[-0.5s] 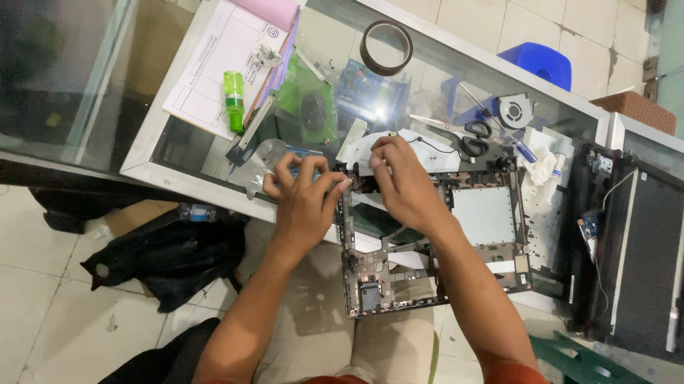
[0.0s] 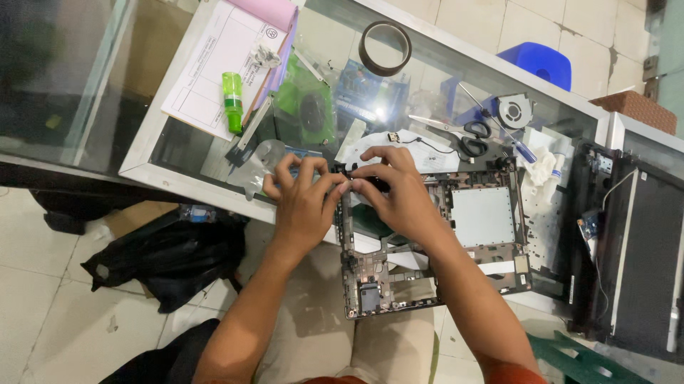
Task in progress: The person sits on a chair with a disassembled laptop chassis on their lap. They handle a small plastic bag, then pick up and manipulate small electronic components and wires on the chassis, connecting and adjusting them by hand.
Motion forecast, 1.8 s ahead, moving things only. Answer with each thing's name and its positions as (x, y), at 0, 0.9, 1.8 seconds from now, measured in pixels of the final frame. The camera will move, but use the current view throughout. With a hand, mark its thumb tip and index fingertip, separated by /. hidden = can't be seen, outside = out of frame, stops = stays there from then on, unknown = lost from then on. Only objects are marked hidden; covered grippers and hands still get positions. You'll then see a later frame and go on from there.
left hand: (345, 184)/(339, 188) (340, 181)/(339, 156) (340, 188)/(341, 161)
right hand: (354, 182)/(352, 176) (353, 180)/(353, 181) (356, 182)/(361, 148)

